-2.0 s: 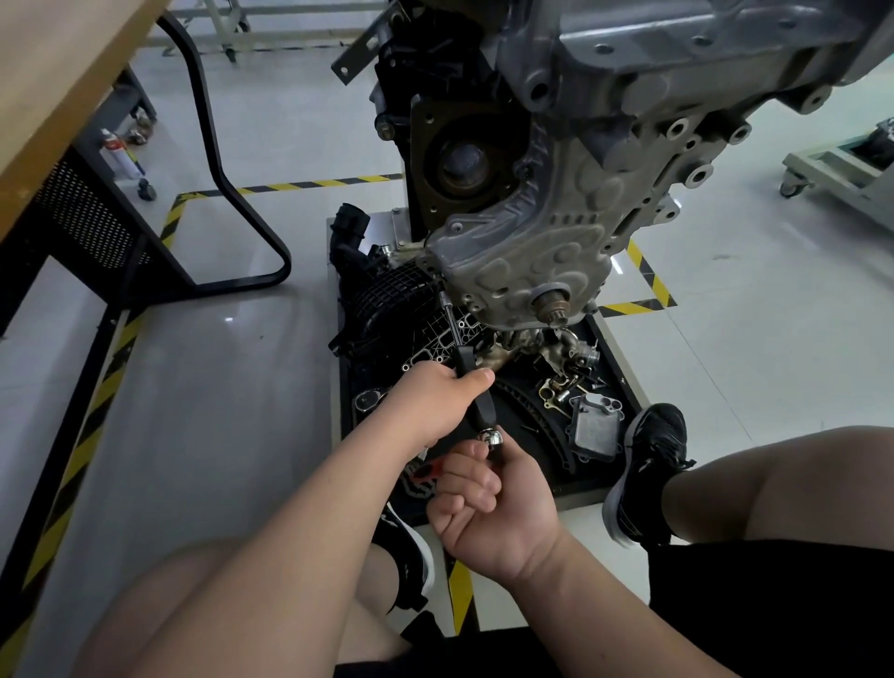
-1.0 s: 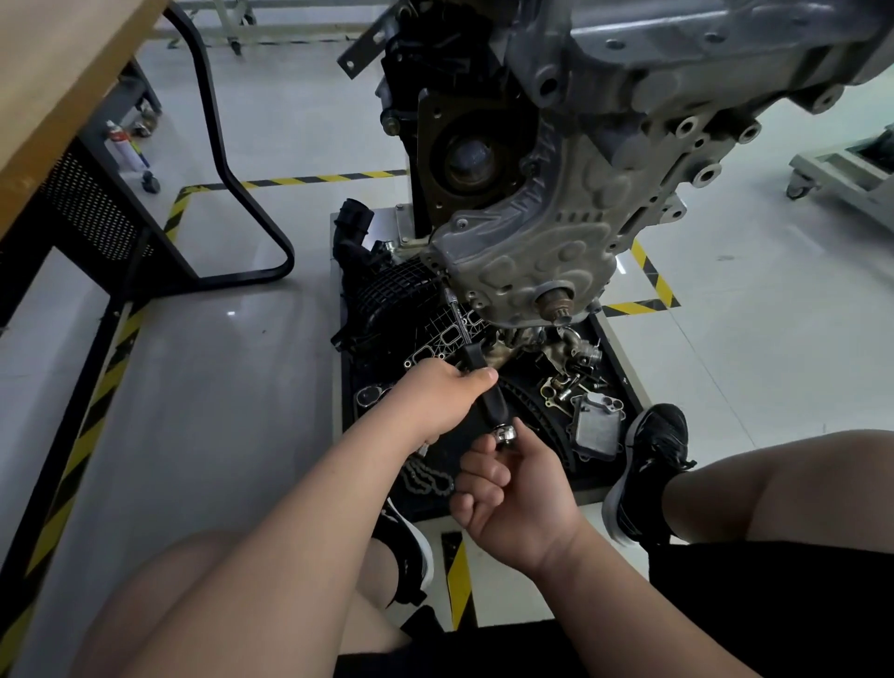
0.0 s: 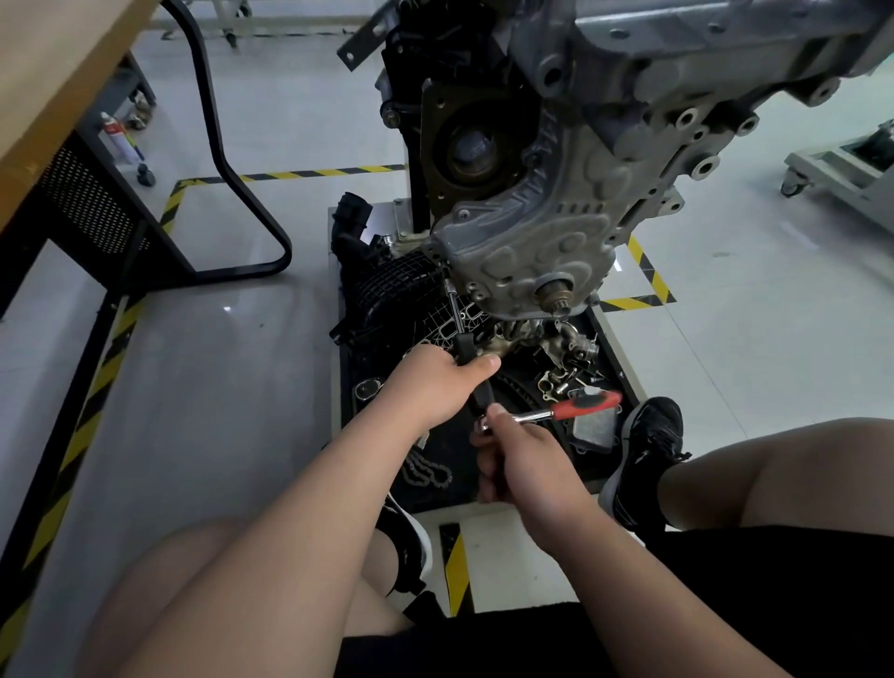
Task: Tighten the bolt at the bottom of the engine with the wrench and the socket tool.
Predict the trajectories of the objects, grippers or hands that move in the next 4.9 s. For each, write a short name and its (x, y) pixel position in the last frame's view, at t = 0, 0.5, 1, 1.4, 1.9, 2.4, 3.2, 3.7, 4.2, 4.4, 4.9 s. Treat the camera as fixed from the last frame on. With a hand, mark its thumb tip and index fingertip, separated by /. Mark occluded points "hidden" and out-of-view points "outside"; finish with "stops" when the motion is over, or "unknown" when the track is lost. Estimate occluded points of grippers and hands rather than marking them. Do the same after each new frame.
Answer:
ratchet wrench with red handle: (552, 412) (494, 424) (562, 387) (512, 418) (496, 424) (551, 384) (489, 424) (564, 390) (490, 425) (490, 425) (567, 390)
right hand: (491, 402)/(474, 446) (496, 404)/(478, 428) (475, 413)/(500, 449) (521, 398)/(484, 430) (501, 400)/(480, 424) (472, 413)/(499, 443) (493, 397)/(467, 424) (480, 402)/(499, 451) (492, 400)/(475, 428) (496, 396)/(467, 431) (477, 400)/(490, 443)

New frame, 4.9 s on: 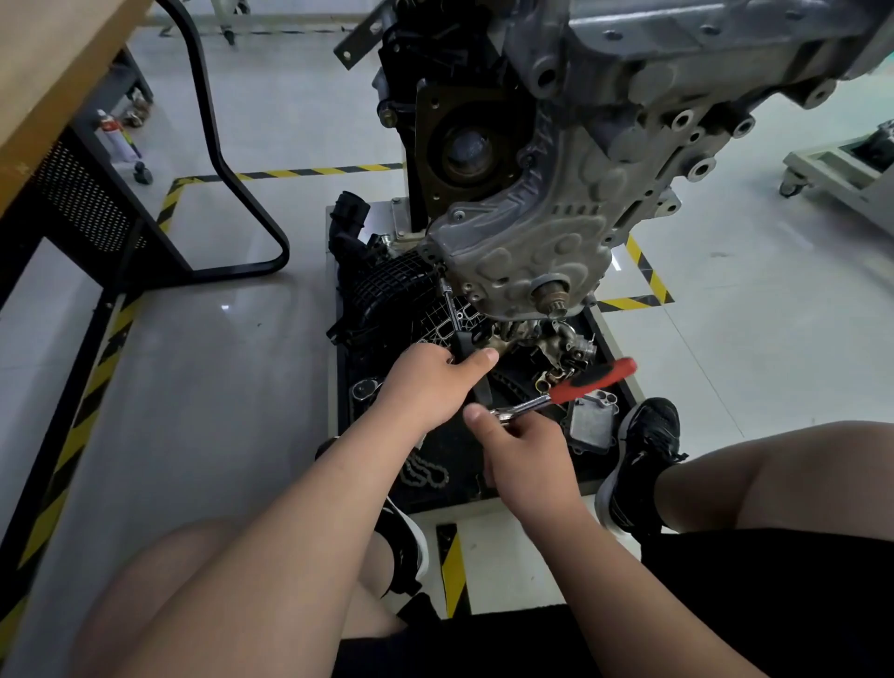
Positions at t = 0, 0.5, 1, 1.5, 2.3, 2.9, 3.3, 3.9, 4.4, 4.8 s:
ratchet wrench with red handle: (562, 393) (493, 425) (551, 386) (494, 424) (544, 380) (480, 426) (546, 412) (495, 417) (484, 418) (546, 374)
left hand: (491, 346)/(462, 382) (490, 352)/(458, 390) (490, 353)/(441, 382) (492, 346)/(457, 392) (491, 351)/(448, 384) (491, 349)/(474, 390) (493, 346)/(461, 382) (499, 339)/(472, 385) (494, 344)/(467, 384) (494, 349)/(459, 377)
right hand: (471, 402)/(484, 446) (500, 401)/(478, 422) (462, 414)/(504, 447) (500, 400)/(474, 427) (461, 415)/(506, 444) (483, 401)/(472, 426) (489, 390)/(468, 446) (497, 389)/(475, 420) (487, 387)/(462, 425) (460, 406)/(501, 441)

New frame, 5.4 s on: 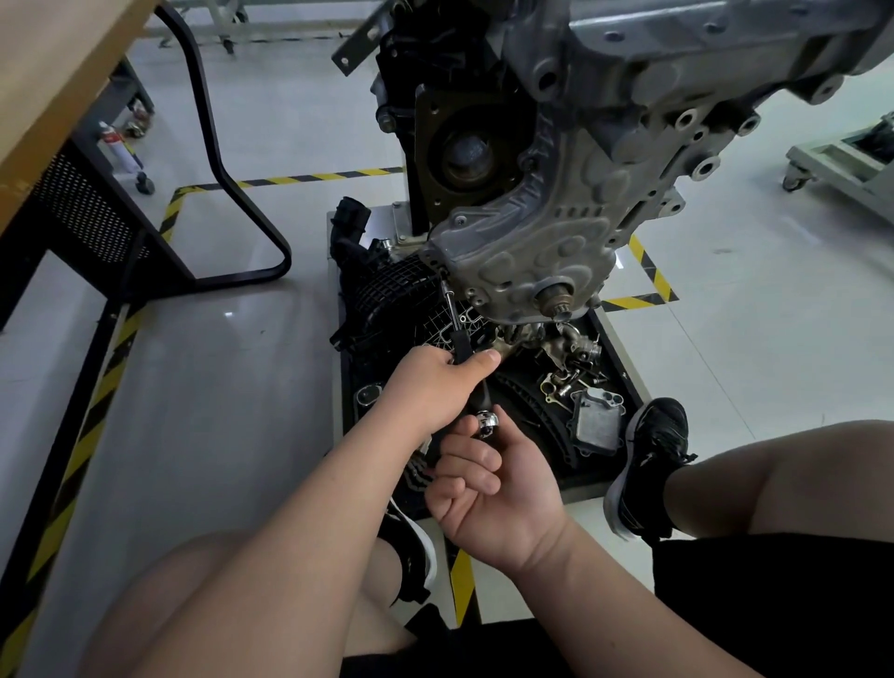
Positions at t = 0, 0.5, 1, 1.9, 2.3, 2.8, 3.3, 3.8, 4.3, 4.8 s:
ratchet wrench with red handle: (483, 425) (547, 386) (488, 429) (543, 388) (506, 422) (556, 416) (550, 340) (576, 356) (542, 408) (489, 425)
socket driver with black handle: (462, 345) (460, 348) (464, 348) (463, 350) (472, 346) (465, 341) (470, 334) (483, 334) (482, 339) (469, 341)
left hand: (494, 347)/(468, 387) (493, 353)/(455, 386) (495, 348)/(477, 397) (493, 358)/(455, 390) (501, 348)/(475, 398) (493, 347)/(462, 393) (478, 338)/(454, 389) (522, 348)/(500, 386) (524, 366)/(510, 385) (496, 350)/(486, 381)
right hand: (482, 398)/(469, 424) (460, 423)/(480, 438) (495, 403)/(471, 423) (459, 415)/(504, 458) (509, 395)/(481, 431) (487, 393)/(473, 454) (473, 392)/(542, 429) (580, 305)/(565, 350) (537, 411)/(552, 404) (480, 439)/(480, 434)

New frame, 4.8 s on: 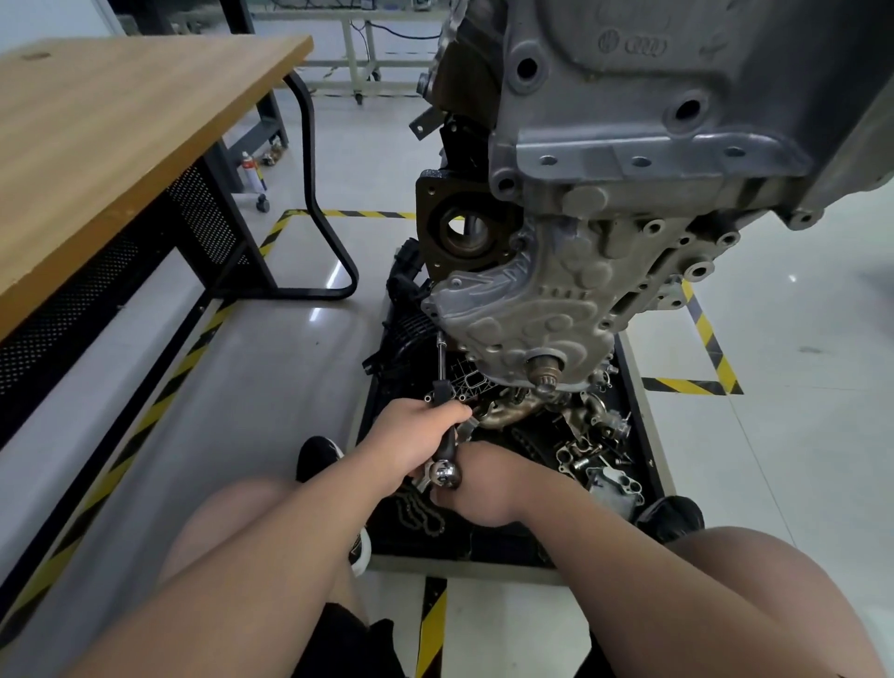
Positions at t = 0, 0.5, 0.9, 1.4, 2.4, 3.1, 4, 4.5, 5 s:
ratchet wrench with red handle: (446, 477) (577, 469) (576, 466) (431, 478) (559, 458) (432, 476) (535, 456) (507, 460) (484, 438)
left hand: (466, 406)/(451, 433) (475, 421)/(453, 440) (478, 420)/(451, 438) (459, 410)/(432, 427) (466, 411)/(433, 419) (454, 402)/(421, 417) (472, 392)/(435, 422) (458, 399)/(425, 428) (452, 400)/(443, 440)
right hand: (432, 488)/(436, 483) (469, 470)/(462, 451) (493, 483)/(487, 462) (392, 495)/(406, 498) (446, 470)/(463, 439) (415, 483)/(439, 483) (468, 441)/(454, 440) (436, 456)/(426, 460) (427, 451)/(437, 436)

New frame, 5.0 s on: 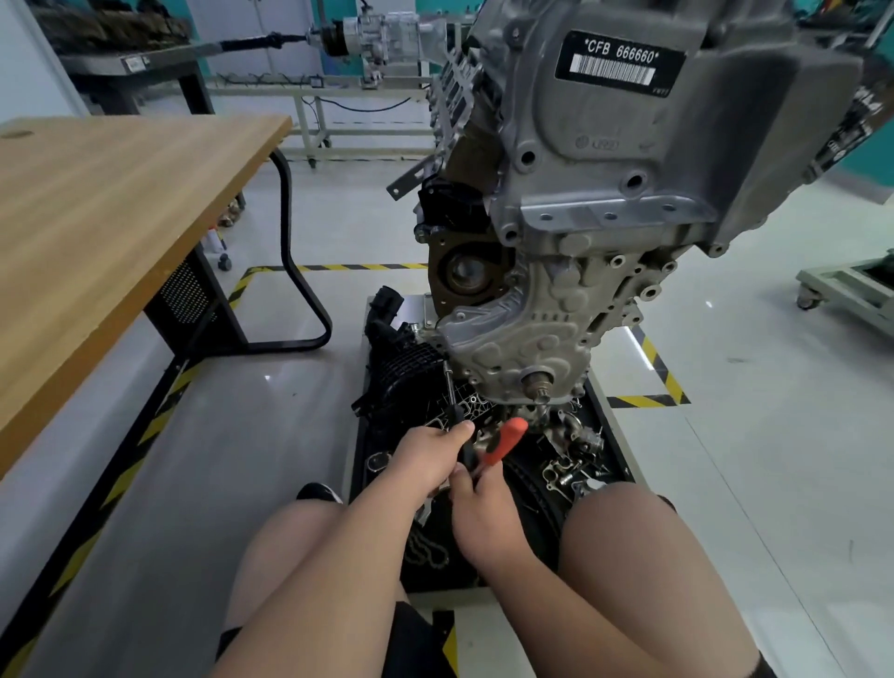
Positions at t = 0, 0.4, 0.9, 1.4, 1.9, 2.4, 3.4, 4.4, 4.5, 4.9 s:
ratchet wrench with red handle: (501, 445) (528, 476) (515, 455) (487, 451) (473, 512) (724, 482) (694, 477) (633, 485) (658, 485) (635, 498)
socket driver with black handle: (460, 412) (455, 415) (454, 412) (456, 416) (462, 438) (620, 448) (605, 419) (604, 432) (605, 430) (609, 438)
left hand: (467, 417)/(461, 454) (464, 419)/(453, 452) (466, 421)/(445, 446) (466, 421)/(438, 448) (484, 447)/(464, 477) (622, 414)/(610, 444) (612, 410)/(603, 436) (620, 437)/(609, 454) (622, 436)/(610, 453) (629, 447)/(618, 468)
right hand: (455, 461)/(459, 449) (474, 449)/(446, 457) (459, 450)/(447, 474) (448, 474)/(451, 485) (464, 514)/(471, 508) (645, 485)/(638, 496) (624, 463)/(632, 491) (609, 488)/(615, 481) (618, 483)/(622, 485) (634, 484)/(606, 484)

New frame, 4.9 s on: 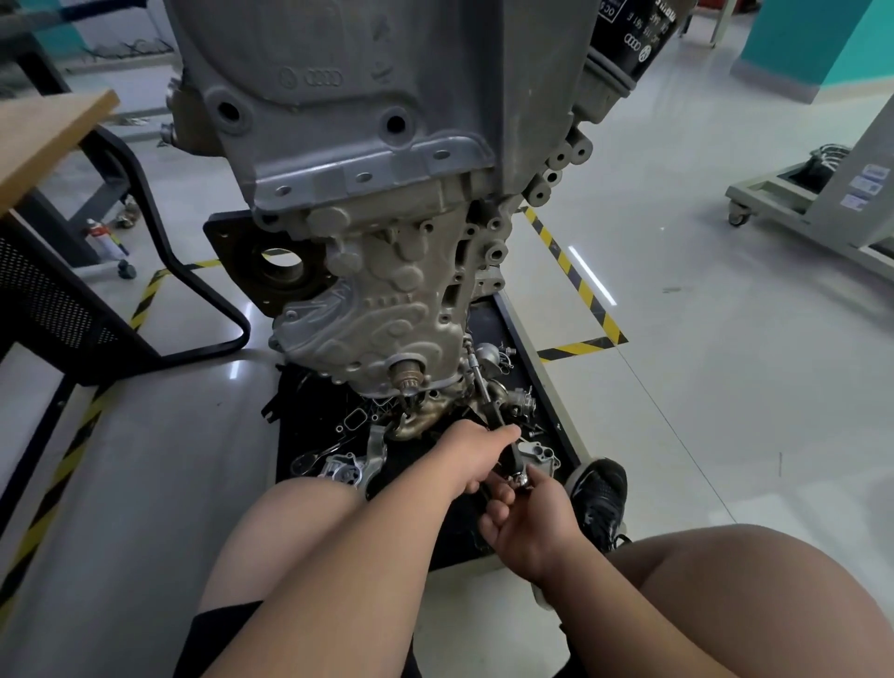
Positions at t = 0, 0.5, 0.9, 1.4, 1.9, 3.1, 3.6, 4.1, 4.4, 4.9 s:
ratchet wrench with red handle: (518, 481) (574, 459) (545, 467) (505, 483) (535, 450) (500, 460) (507, 479) (577, 458) (499, 485) (582, 444)
left hand: (514, 423)/(505, 448) (515, 422)/(496, 443) (508, 425)/(486, 452) (506, 423)/(491, 454) (504, 425)/(491, 456) (499, 437)/(477, 461) (506, 423)/(496, 454) (513, 421)/(491, 453) (497, 427)/(489, 452) (511, 425)/(484, 449)
right hand: (520, 464)/(485, 472) (519, 462)/(505, 465) (491, 471)/(502, 456) (508, 459)/(488, 479) (485, 466)/(501, 432) (481, 473)/(501, 428) (507, 456)/(479, 462) (517, 465)/(502, 469) (505, 475)/(474, 480) (511, 471)/(508, 467)

